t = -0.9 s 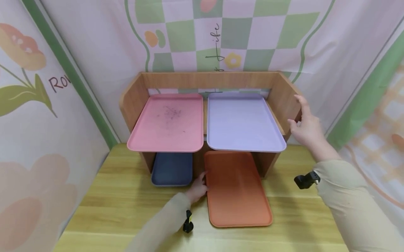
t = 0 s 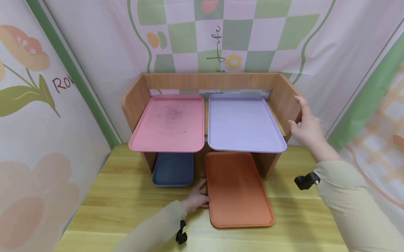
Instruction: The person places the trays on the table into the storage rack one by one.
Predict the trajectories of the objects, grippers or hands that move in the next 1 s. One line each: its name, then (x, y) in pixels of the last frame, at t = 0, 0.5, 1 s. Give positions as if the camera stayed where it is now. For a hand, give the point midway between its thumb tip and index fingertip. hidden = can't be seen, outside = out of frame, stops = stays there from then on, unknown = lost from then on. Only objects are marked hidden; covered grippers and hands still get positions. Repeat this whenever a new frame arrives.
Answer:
orange tray: (238, 190) (235, 173) (235, 173)
left hand: (218, 189) (216, 178) (217, 190)

